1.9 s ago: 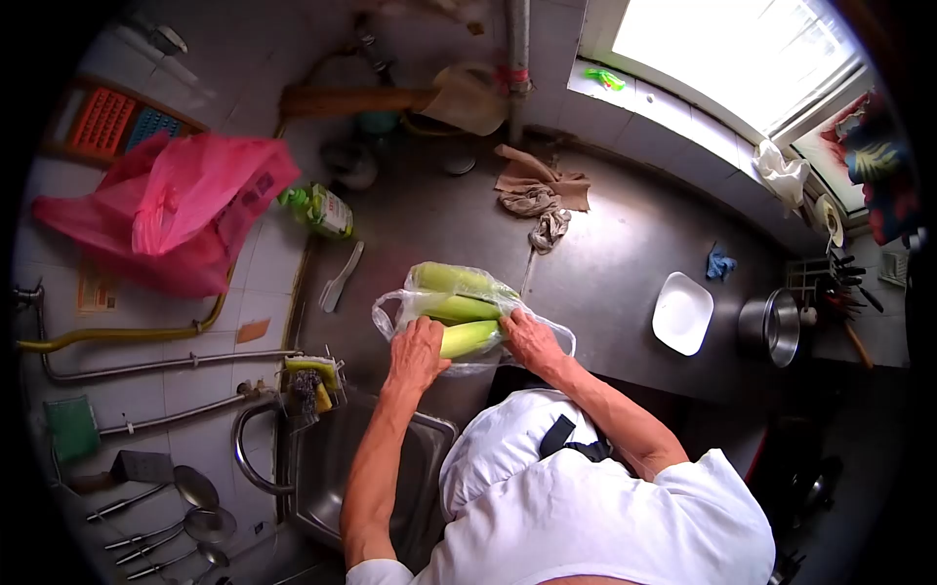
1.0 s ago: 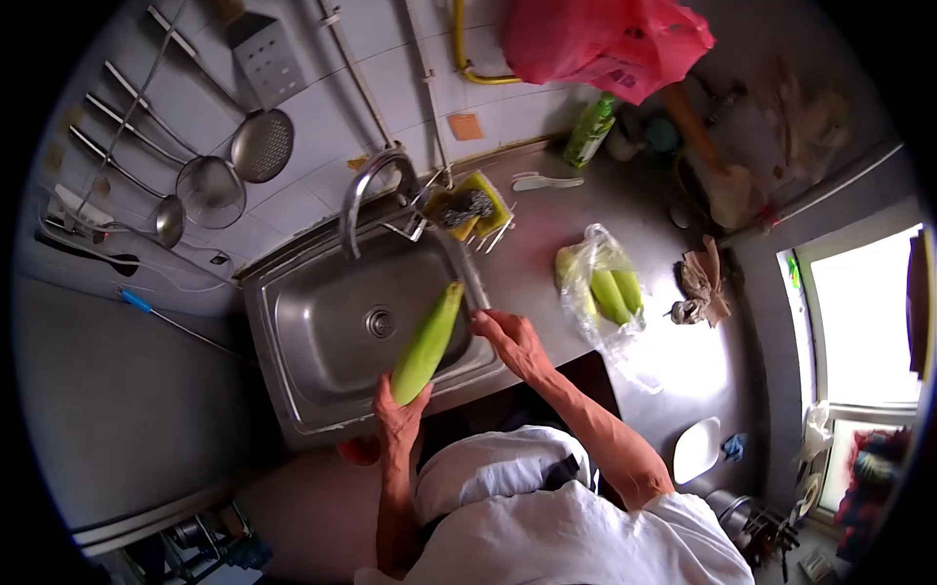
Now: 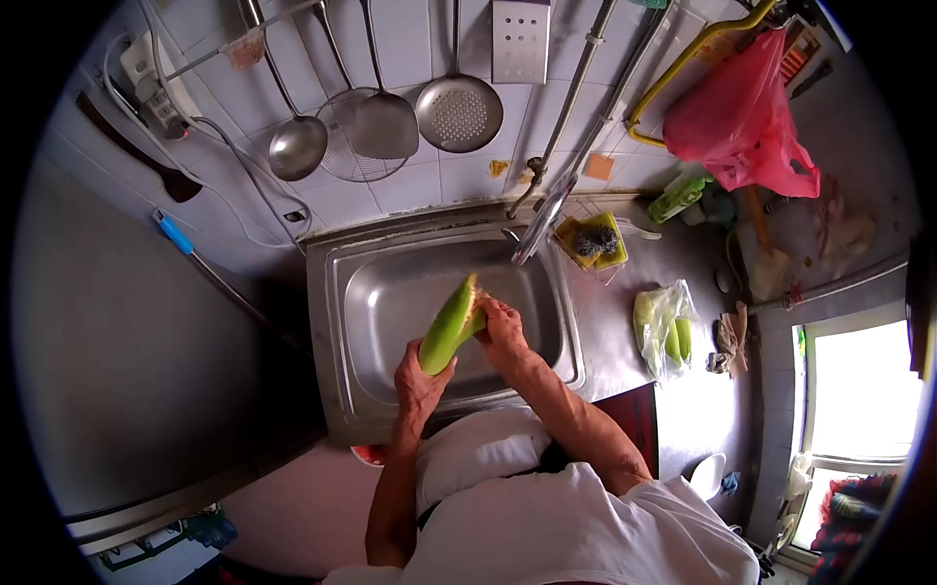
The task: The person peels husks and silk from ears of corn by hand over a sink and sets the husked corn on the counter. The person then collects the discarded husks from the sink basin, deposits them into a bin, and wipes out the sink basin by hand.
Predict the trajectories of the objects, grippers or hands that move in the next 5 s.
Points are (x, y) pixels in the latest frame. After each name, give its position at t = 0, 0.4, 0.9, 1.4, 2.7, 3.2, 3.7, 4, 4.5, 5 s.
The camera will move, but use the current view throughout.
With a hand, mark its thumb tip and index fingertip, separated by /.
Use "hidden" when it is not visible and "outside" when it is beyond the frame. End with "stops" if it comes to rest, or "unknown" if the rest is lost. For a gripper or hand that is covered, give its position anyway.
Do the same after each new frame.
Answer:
ear of corn with red and white kernels: (449, 325) (450, 328) (444, 316) (379, 310) (471, 345) (478, 325) (474, 328) (446, 320) (446, 315) (436, 309)
bunch of green corn husks: hidden hidden hidden (534, 354) (507, 310) stops
left hand: (448, 357)/(427, 342) (421, 339)/(464, 344) (425, 288)/(445, 303) (350, 286)/(372, 294) (487, 323)/(481, 327) (483, 330)/(471, 323) (489, 329)/(458, 321) (427, 314)/(458, 309) (436, 291)/(450, 299) (404, 282)/(425, 296)
right hand: (485, 297)/(471, 301) (477, 287)/(471, 297) (478, 287)/(474, 308) (570, 312)/(562, 329) (495, 278)/(483, 295) (495, 276)/(482, 290) (451, 310)/(448, 319) (486, 275)/(455, 287) (464, 287)/(451, 304) (432, 317)/(444, 330)

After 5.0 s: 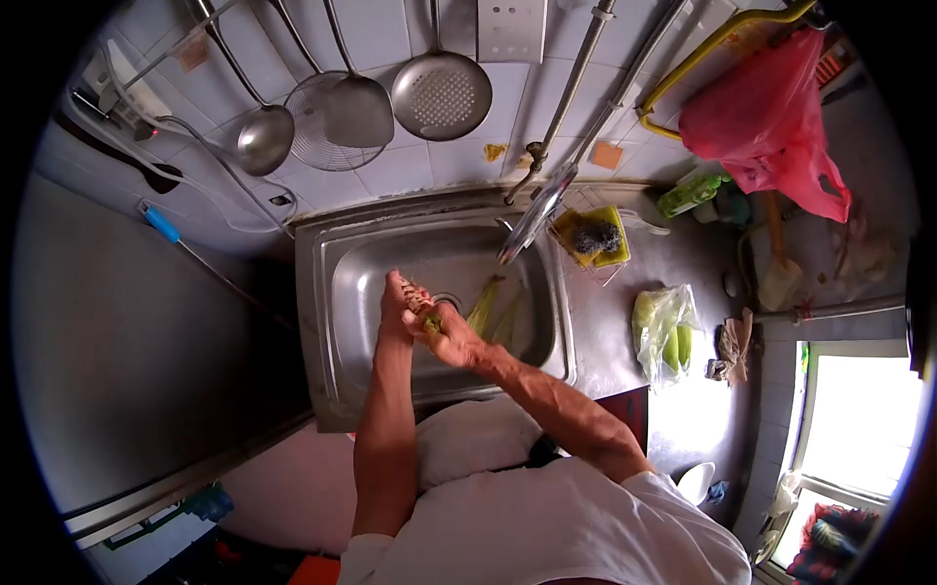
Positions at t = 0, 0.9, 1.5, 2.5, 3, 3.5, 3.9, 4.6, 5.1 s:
ear of corn with red and white kernels: (419, 304) (401, 280) (424, 269) (428, 293) (438, 312) (417, 302) (414, 297) (423, 300) (387, 283)
left hand: (390, 271)/(411, 286) (356, 244)/(382, 255) (456, 299)/(447, 275) (449, 334)/(453, 314) (438, 341)/(440, 321) (432, 332)/(433, 319) (439, 338)/(440, 322) (438, 342)/(437, 321) (416, 308)/(413, 287)
right hand: (407, 320)/(421, 332) (482, 335)/(497, 304) (443, 314)/(452, 290) (478, 281)/(482, 289) (456, 272)/(465, 284) (465, 308)/(476, 301) (425, 309)/(438, 300) (448, 288)/(456, 285) (444, 288)/(445, 292)

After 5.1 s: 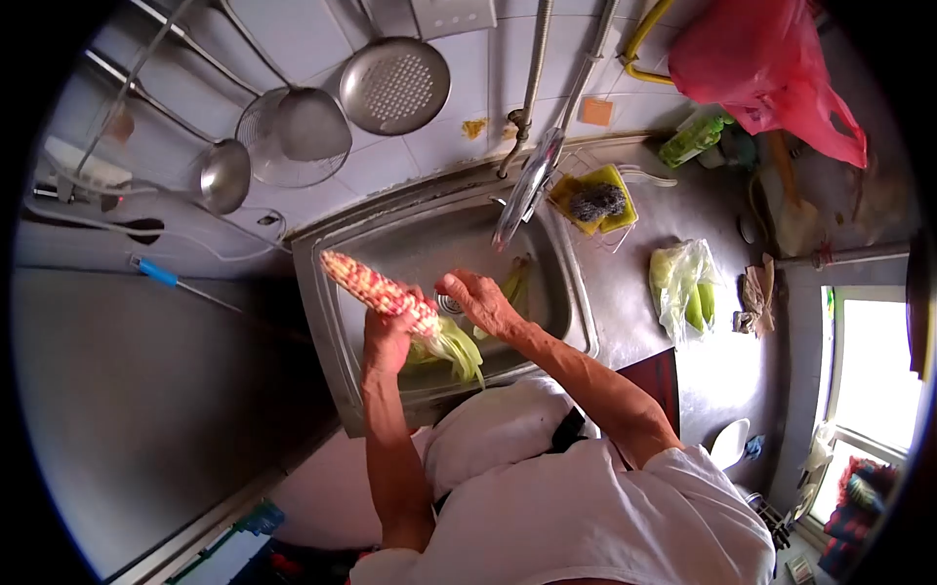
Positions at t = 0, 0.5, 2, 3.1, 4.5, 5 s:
ear of corn with red and white kernels: (381, 291) (393, 286) (403, 306) (459, 302) (466, 310) (451, 292)
bunch of green corn husks: (514, 287) (514, 287) (501, 316) (453, 344) stops
left hand: (414, 312)/(409, 289) (413, 302)/(415, 281) (381, 278)/(401, 287) (387, 282)/(406, 314) (439, 269)/(439, 302) (434, 299)/(458, 312)
right hand: (442, 283)/(446, 285) (429, 372)/(423, 351) (441, 344)/(451, 338) (472, 335)/(485, 309) (483, 316)/(474, 334) (477, 283)/(451, 321)

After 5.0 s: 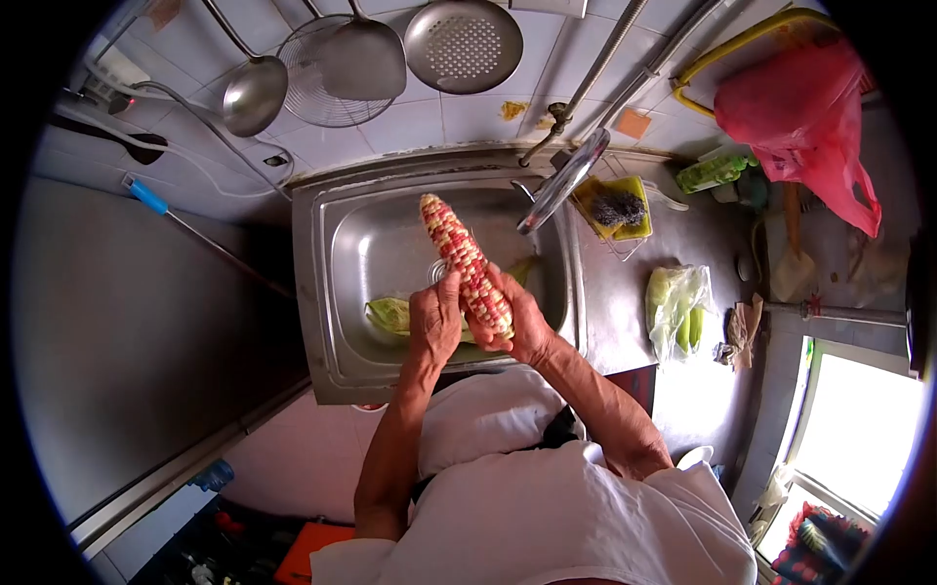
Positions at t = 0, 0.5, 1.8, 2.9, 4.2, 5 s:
ear of corn with red and white kernels: (468, 266) (476, 270) (476, 299) (473, 312) (635, 289) (634, 296)
bunch of green corn husks: (395, 314) (395, 314) (395, 314) (395, 314) (395, 314) (518, 288)
left hand: (451, 270)/(468, 289) (404, 278)/(402, 271) (462, 289)/(460, 269) (381, 278)/(382, 292) (403, 320)/(380, 301) (495, 314)/(505, 276)
right hand: (497, 262)/(463, 297) (506, 266)/(477, 307) (475, 319)/(486, 282) (505, 326)/(502, 299) (619, 318)/(645, 304) (610, 337)/(642, 321)

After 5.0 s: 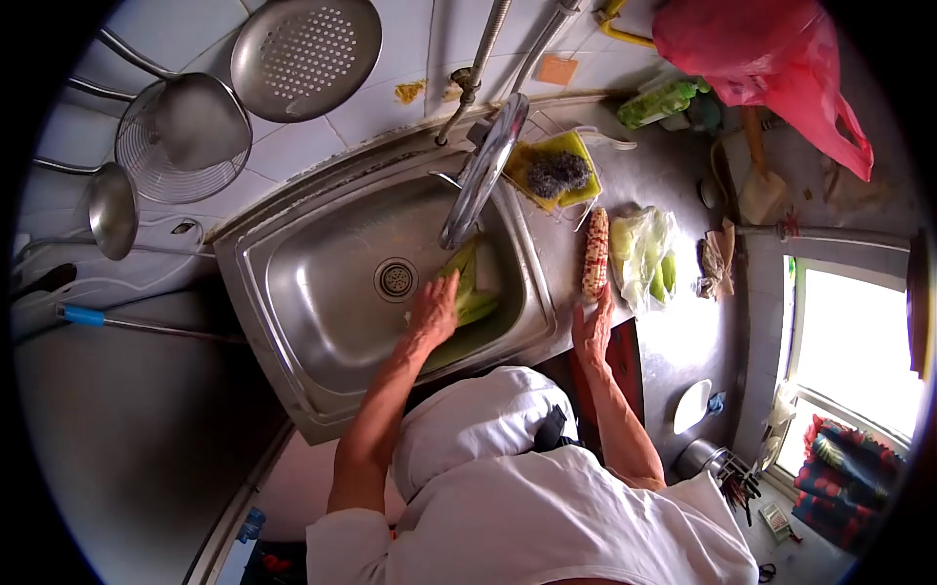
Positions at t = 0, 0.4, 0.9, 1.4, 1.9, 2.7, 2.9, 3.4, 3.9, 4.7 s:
bunch of green corn husks: (463, 297) (435, 296) (433, 345) (377, 438) (332, 493) (328, 452) (343, 413) (358, 387) (349, 391) (349, 391)
left hand: (451, 312)/(450, 270) (431, 299)/(428, 285) (465, 308)/(460, 287) (389, 363)/(372, 348) (352, 448)/(328, 436) (328, 448)/(326, 443) (343, 411)/(341, 412) (353, 375)/(352, 378) (362, 412)/(359, 412) (320, 458)/(302, 459)
right hand: (579, 307)/(609, 283) (589, 321)/(615, 293) (468, 332)/(458, 281) (420, 427)/(363, 364) (371, 445)/(349, 423) (397, 409)/(368, 387) (386, 415)/(363, 389) (387, 420)/(374, 381) (386, 416)/(358, 395) (451, 413)/(437, 398)

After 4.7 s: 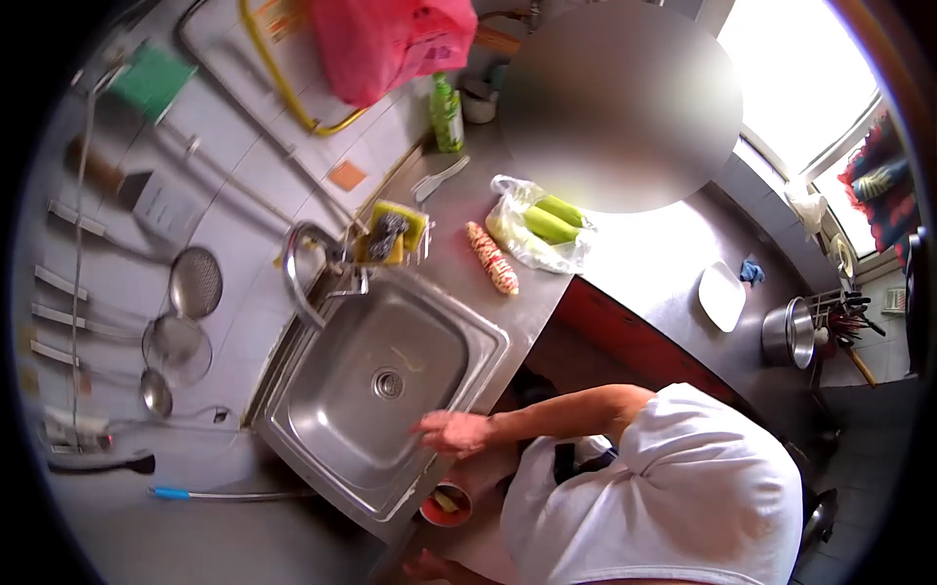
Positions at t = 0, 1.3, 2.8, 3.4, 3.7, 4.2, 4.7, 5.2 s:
ear of corn in green husk: (550, 225) (548, 214) (386, 373) (358, 390) (357, 389) (380, 403) (376, 398) (375, 382)
left hand: (408, 554)/(394, 561) (432, 349)/(431, 329) (397, 388)/(374, 384) (369, 419)/(337, 420) (368, 406)/(338, 411) (352, 388)/(346, 392) (336, 396)/(343, 395) (316, 420)/(337, 429)
right hand: (443, 451)/(422, 444) (565, 219)/(554, 206) (374, 344)/(368, 343) (343, 359)/(349, 368) (341, 365)/(348, 368) (364, 385)/(358, 377) (353, 366)/(354, 372) (369, 320)/(368, 335)

